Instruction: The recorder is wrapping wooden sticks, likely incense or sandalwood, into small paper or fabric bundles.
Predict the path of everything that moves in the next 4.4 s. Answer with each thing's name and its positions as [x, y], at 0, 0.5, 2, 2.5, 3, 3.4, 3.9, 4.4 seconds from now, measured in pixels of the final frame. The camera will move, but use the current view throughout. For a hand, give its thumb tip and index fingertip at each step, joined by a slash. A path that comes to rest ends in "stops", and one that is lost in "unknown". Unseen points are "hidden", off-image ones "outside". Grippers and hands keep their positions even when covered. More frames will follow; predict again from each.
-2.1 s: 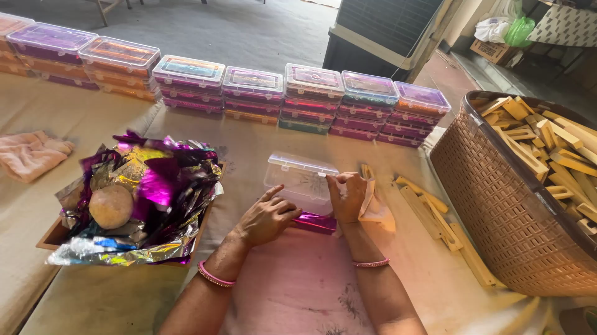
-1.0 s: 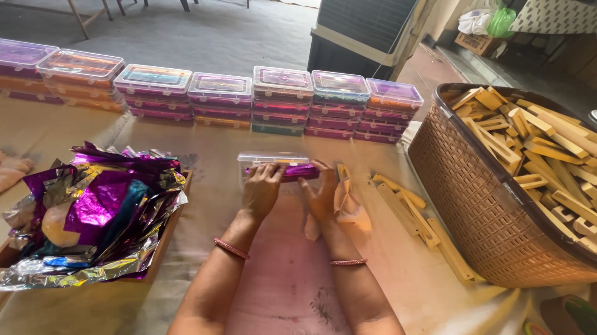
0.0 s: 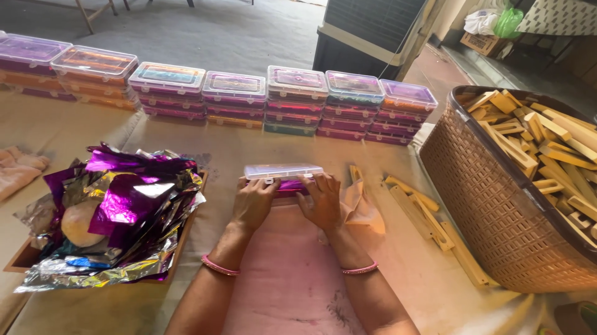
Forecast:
left hand: [271, 189]/[278, 181] [276, 191]/[275, 191] [279, 192]/[268, 184] [273, 192]/[270, 178] [275, 194]/[265, 178] [264, 188]/[261, 172] [267, 184]/[261, 173] [263, 182]/[260, 177]
right hand: [298, 194]/[300, 176] [304, 192]/[308, 191] [296, 196]/[302, 175] [298, 188]/[298, 177] [300, 193]/[313, 176] [292, 194]/[292, 187] [285, 200]/[289, 188] [285, 197]/[290, 186]

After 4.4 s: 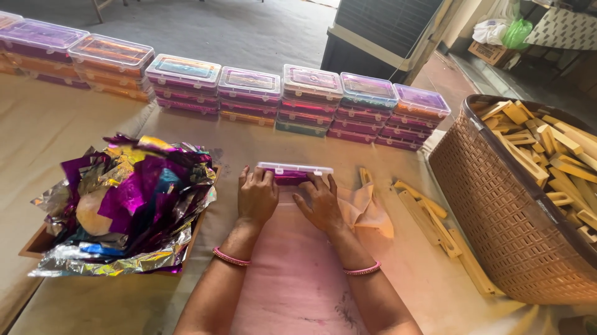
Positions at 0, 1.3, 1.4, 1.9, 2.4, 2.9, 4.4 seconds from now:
clear plastic box with hinged lid: [294, 175] [308, 157] stops
purple foil-wrapped bundle: [292, 177] [309, 154] stops
small peach cloth: [368, 210] [368, 210] [368, 210] [368, 210] [364, 233] [360, 229] [382, 214]
left hand: [274, 179]/[270, 175] [256, 180]/[254, 179] [257, 180]/[255, 180] [301, 200]/[301, 195] [316, 237]/[326, 227] [312, 225]/[317, 212] [323, 249]/[330, 225]
right hand: [295, 196]/[300, 185] [345, 194]/[342, 189] [383, 202]/[383, 198] [384, 217]/[393, 204] [346, 241]/[346, 208] [430, 230]/[433, 219] [556, 193]/[566, 191]

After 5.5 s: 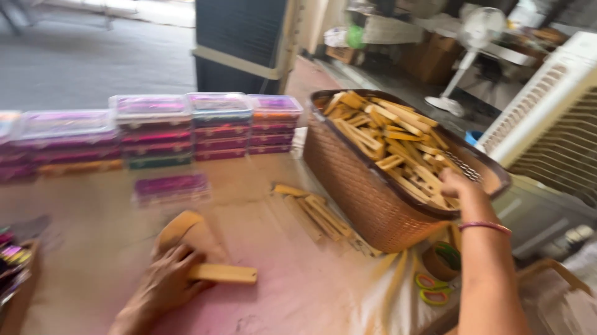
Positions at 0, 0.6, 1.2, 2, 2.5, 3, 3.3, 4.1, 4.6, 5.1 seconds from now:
small peach cloth: [191, 234] [88, 319] [88, 319] [88, 319] [88, 319] [96, 297] [112, 306] [175, 243] [173, 256] [104, 289]
wooden stick: [222, 274] [161, 289] [132, 264] [123, 268] [114, 277] [116, 290] [126, 283] [130, 274] [132, 275] [103, 275]
pair of wooden sticks: hidden [246, 216] [152, 259] [173, 261] [178, 260] [169, 272] [175, 268] [180, 260] [173, 264] [157, 266]
left hand: [211, 285]/[211, 255] [189, 271]/[175, 259] [109, 243]/[140, 247] [138, 245]/[141, 238] [152, 257]/[143, 242] [161, 257]/[150, 237] [158, 252]/[159, 247] [165, 254]/[158, 246] [165, 261]/[152, 248] [136, 251]/[130, 243]
right hand: [440, 194]/[442, 179] [281, 224]/[269, 212] [177, 275]/[161, 261] [202, 259]/[206, 247] [214, 232]/[207, 228] [184, 260]/[185, 249] [178, 265]/[178, 258] [198, 233]/[193, 221] [193, 240]/[181, 228] [163, 279]/[147, 263]

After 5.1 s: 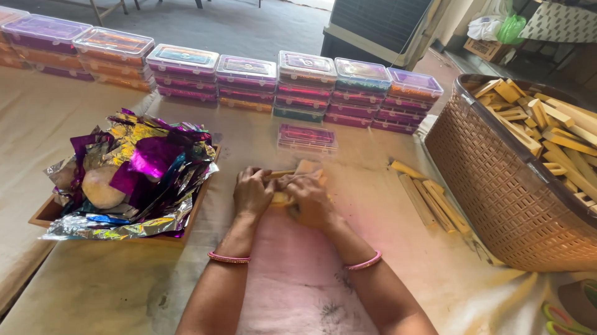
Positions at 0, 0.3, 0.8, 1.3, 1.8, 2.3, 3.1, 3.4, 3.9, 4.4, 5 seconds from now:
small peach cloth: [311, 171] [313, 170] [350, 167] [330, 166] [315, 178] [320, 182] [336, 177] [329, 182] [344, 190] [330, 188] [323, 184]
pair of wooden sticks: [283, 196] [314, 187] [311, 177] [307, 183] [290, 188] [293, 178] [291, 186] [286, 188] [293, 189] [286, 189] [284, 191]
left hand: [271, 178]/[268, 170] [294, 199]/[292, 179] [294, 198]/[294, 178] [293, 185]/[287, 188] [284, 178]/[274, 176] [286, 187]/[287, 181] [289, 198]/[274, 156] [290, 199]/[274, 157] [292, 204]/[276, 156] [297, 202]/[276, 158] [286, 194]/[277, 157]
right hand: [291, 205]/[284, 188] [301, 194]/[294, 183] [332, 179]/[339, 167] [333, 176]/[332, 173] [300, 195]/[300, 189] [295, 198]/[295, 188] [306, 188]/[304, 179] [297, 195]/[291, 180] [307, 180]/[311, 170] [295, 183]/[296, 172] [292, 191]/[288, 175]

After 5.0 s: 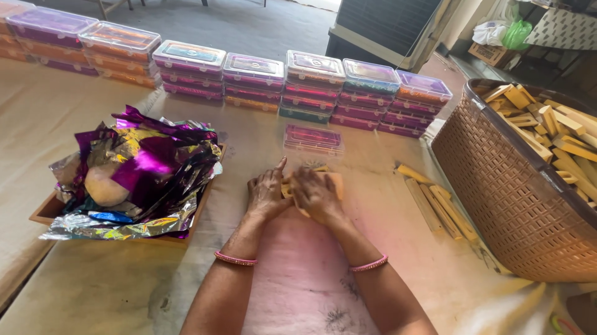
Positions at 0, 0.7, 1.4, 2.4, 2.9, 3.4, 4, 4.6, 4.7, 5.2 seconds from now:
small peach cloth: [332, 186] [350, 182] [335, 168] [318, 169] [310, 196] [301, 200] [289, 179] [295, 170] [304, 172] [296, 174]
wooden stick: [300, 174] [303, 174] [298, 177] [289, 182] [306, 176] [310, 175] [320, 174] stops
pair of wooden sticks: [288, 191] [302, 188] [297, 190] [294, 193] [297, 188] [290, 190] [329, 184] [330, 184] [291, 191] [328, 184]
left hand: [290, 195]/[282, 156] [297, 203]/[285, 159] [298, 203]/[280, 155] [297, 205]/[283, 155] [298, 203]/[289, 160] [299, 204]/[288, 163] [290, 200]/[285, 156] [291, 201]/[284, 154] [300, 205]/[281, 155] [289, 200]/[281, 155]
right hand: [296, 191]/[293, 175] [318, 186]/[313, 181] [309, 184]/[317, 165] [314, 188]/[310, 178] [323, 177]/[319, 178] [294, 200]/[293, 190] [291, 195]/[288, 181] [290, 200]/[284, 187] [297, 192]/[296, 181] [289, 201]/[285, 191]

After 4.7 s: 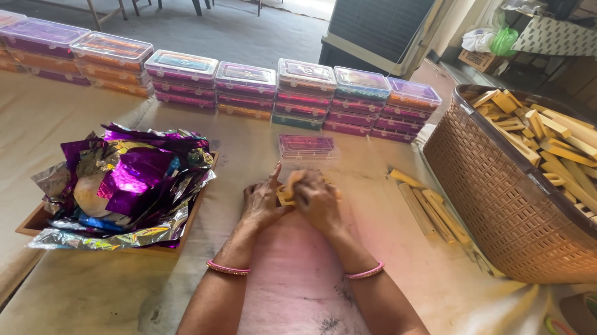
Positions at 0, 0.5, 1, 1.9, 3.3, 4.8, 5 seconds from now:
small peach cloth: [299, 179] [291, 181] [316, 184] [325, 180] [337, 183] [328, 179] [323, 184]
wooden stick: [314, 179] [315, 179] [306, 181] [290, 186] [296, 183] [290, 185] hidden
pair of wooden sticks: [286, 197] [324, 190] [313, 193] [293, 198] [300, 195] [295, 197] [287, 195]
right hand: [293, 199]/[291, 188] [284, 207]/[280, 197] [292, 201]/[289, 189] [306, 194]/[306, 199] [319, 181]/[327, 186] [316, 187]/[312, 184] [289, 198]/[288, 186]

